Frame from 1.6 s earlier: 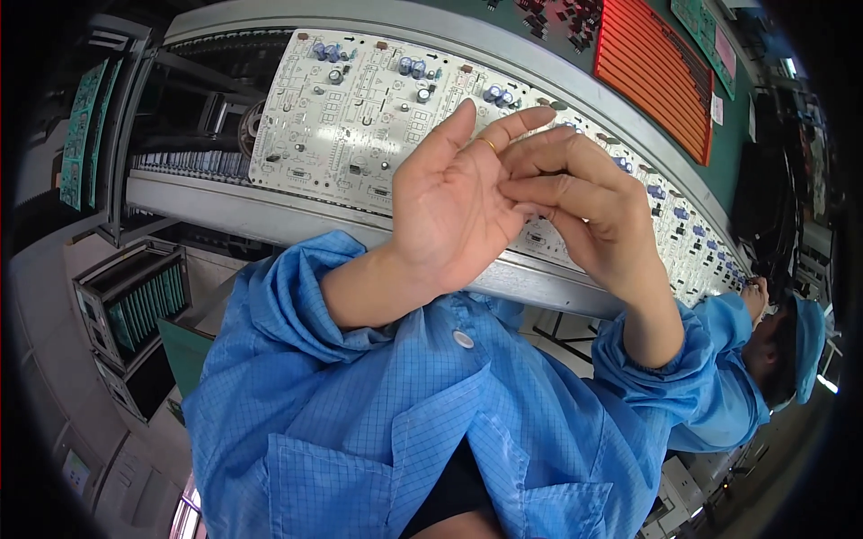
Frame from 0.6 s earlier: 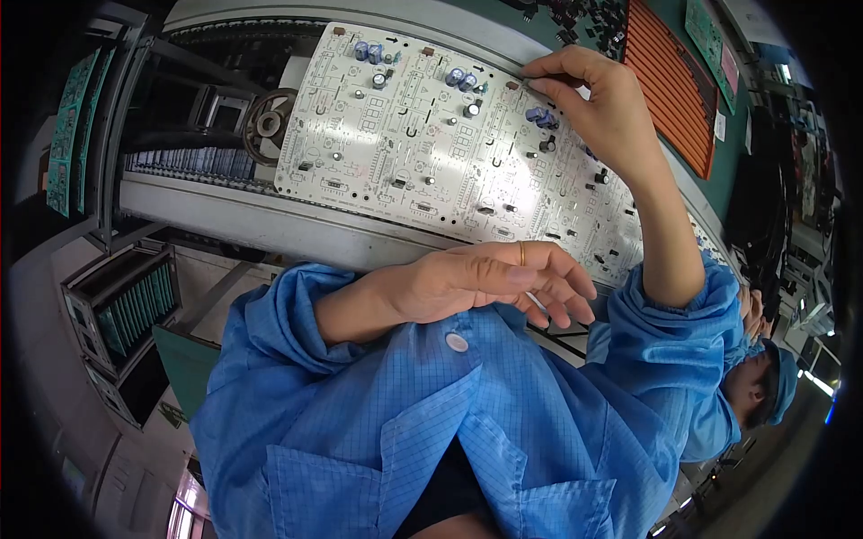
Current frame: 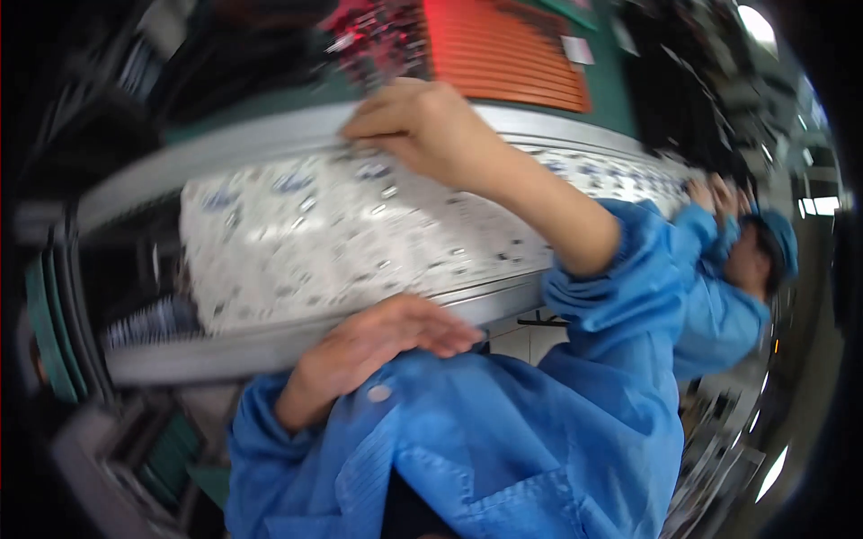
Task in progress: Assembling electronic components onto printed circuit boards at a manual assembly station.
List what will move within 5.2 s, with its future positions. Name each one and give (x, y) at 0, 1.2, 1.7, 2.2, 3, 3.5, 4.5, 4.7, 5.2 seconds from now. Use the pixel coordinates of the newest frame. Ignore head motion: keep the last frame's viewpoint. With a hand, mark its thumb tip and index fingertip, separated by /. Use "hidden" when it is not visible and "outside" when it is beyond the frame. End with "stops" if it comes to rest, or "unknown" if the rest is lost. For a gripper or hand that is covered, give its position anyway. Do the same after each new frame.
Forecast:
white circuit board panel: (307, 243) (307, 243) (307, 243) (307, 243) (307, 243) (307, 243) (352, 226) (356, 225) (362, 223)
left hand: (370, 353)/(463, 323) (355, 308)/(417, 276) (341, 314)/(414, 285) (417, 312)/(475, 289) (437, 345)/(489, 322) (438, 345)/(489, 324) (242, 276)/(235, 250) (242, 272)/(239, 250) (244, 271)/(243, 251)
right hand: (383, 124)/(364, 115) (656, 120)/(655, 118) (700, 120)/(697, 124) (599, 51)/(567, 34) (324, 142)/(325, 129) (326, 143)/(331, 130) (332, 143)/(337, 129) (334, 143)/(339, 128) (340, 146)/(346, 129)

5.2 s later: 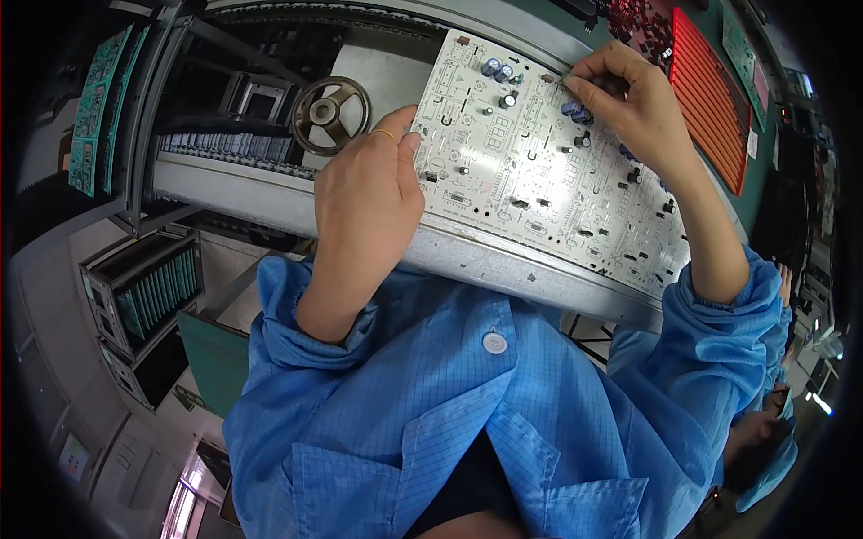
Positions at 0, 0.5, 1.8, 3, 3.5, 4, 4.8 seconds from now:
white circuit board panel: (550, 164) (578, 178) stops
small green disc capacitor: (564, 80) (571, 122) (582, 89) (584, 100) hidden hidden hidden
left hand: (407, 138)/(408, 118) (501, 141)/(501, 101) (385, 175)/(395, 138) (386, 189)/(402, 133) (362, 203)/(389, 146) (375, 198)/(399, 148) (409, 192)/(436, 157)
right hand: (572, 85)/(578, 74) (578, 120)/(574, 119) (591, 91)/(593, 82) (545, 22)/(540, 32) (535, 49)/(527, 36) (530, 55)/(523, 42) (526, 63)/(521, 51)

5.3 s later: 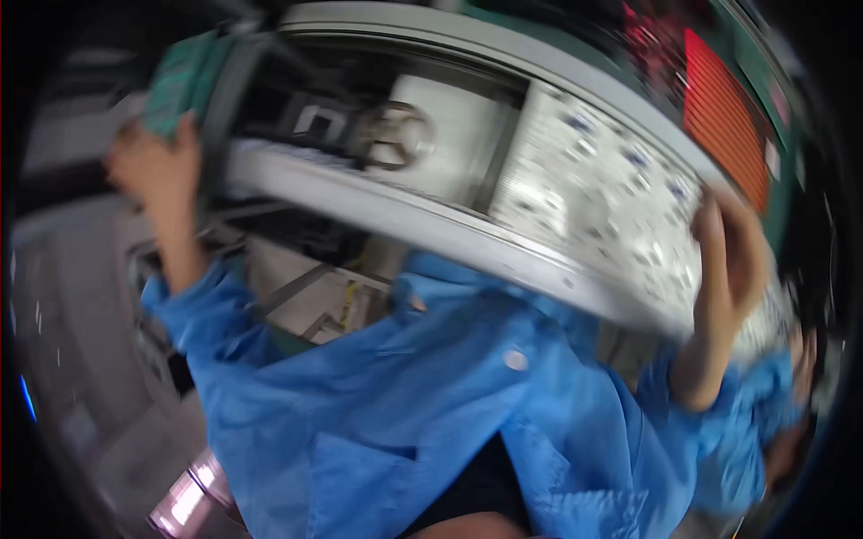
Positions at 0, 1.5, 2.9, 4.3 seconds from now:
white circuit board panel with green underside: (175, 84) (384, 145) (428, 115) (465, 152)
left hand: (190, 110)/(144, 111) (341, 300)/(318, 227) (317, 79)/(329, 79) (640, 87)/(643, 79)
right hand: (706, 214)/(702, 186) (519, 272)/(512, 207) (518, 275)/(498, 247) (783, 216)/(780, 196)

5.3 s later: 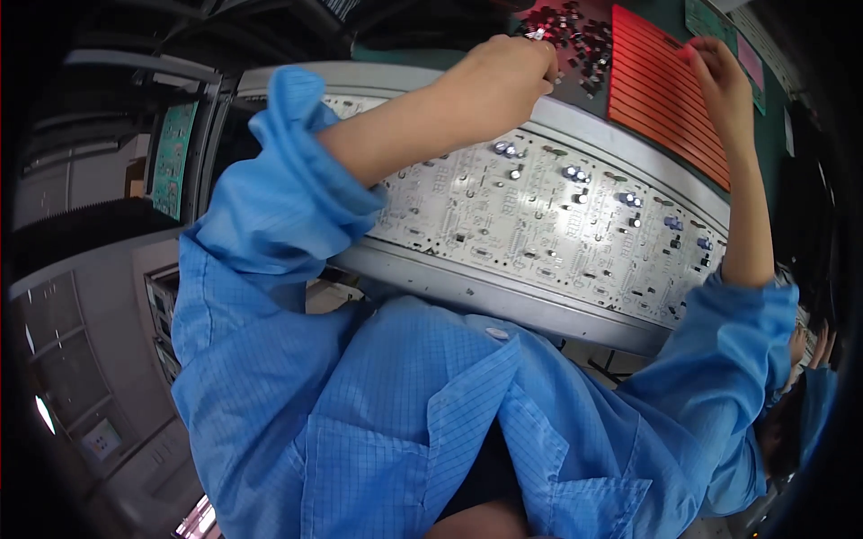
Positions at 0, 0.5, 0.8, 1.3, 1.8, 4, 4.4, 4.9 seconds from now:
left hand: (536, 82)/(543, 74) (379, 213)/(387, 200) (393, 247)/(397, 234) (394, 253)/(399, 236) (396, 255)/(401, 240) (416, 217)/(423, 210) (416, 213)/(423, 207) (414, 224)/(425, 215)
right hand: (690, 52)/(686, 44) (505, 160)/(503, 145) (486, 154)/(483, 142) (488, 159)/(483, 147) (489, 164)/(482, 150) (670, 117)/(675, 97) (664, 191)/(668, 165) (652, 193)/(658, 169)

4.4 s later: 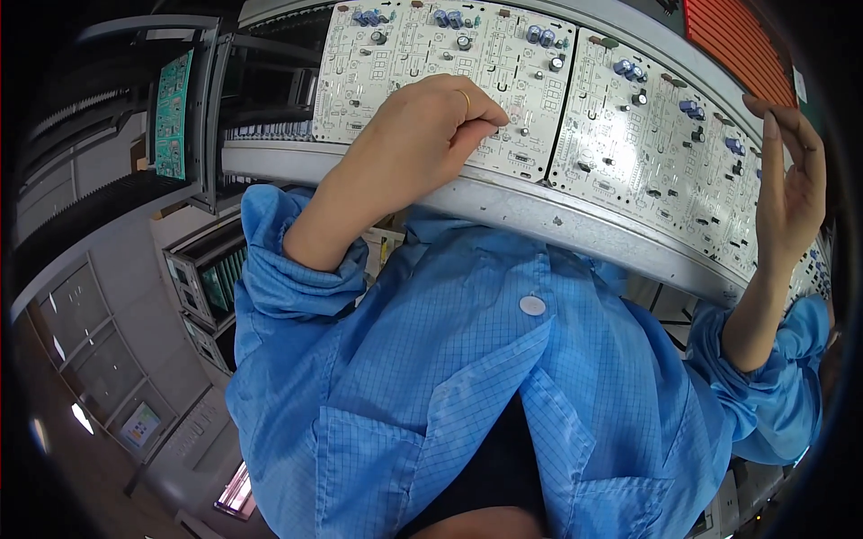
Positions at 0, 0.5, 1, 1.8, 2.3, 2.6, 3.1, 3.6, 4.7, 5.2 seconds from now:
left hand: (488, 126)/(495, 119) (485, 139)/(500, 128) (482, 149)/(492, 131) outside (447, 37)/(462, 21) (429, 154)/(427, 138) (426, 168)/(425, 151) (422, 180)/(429, 157) (409, 145)/(416, 129) (433, 133)/(441, 121)
right hand: (765, 129)/(768, 103) (753, 128)/(758, 104) (768, 138)/(772, 120) (758, 128)/(761, 111) (714, 109)/(712, 86) (561, 58)/(556, 37) (531, 58)/(526, 45) (538, 61)/(529, 44) unknown

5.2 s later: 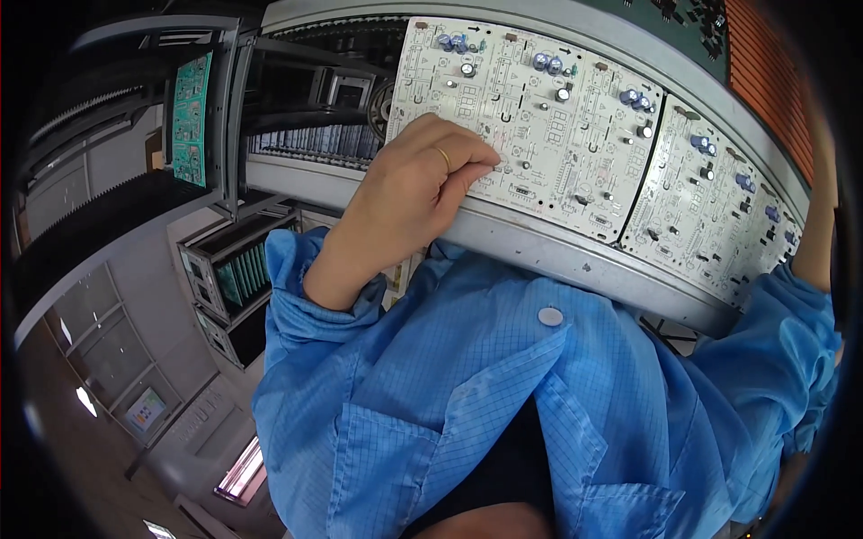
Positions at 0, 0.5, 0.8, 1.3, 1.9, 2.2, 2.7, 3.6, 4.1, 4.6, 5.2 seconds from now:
left hand: (481, 169)/(490, 158) (494, 163)/(504, 151) (492, 176)/(505, 165) (639, 37)/(639, 24) (692, 33)/(680, 13) (458, 109)/(467, 89) (439, 178)/(449, 162) unknown

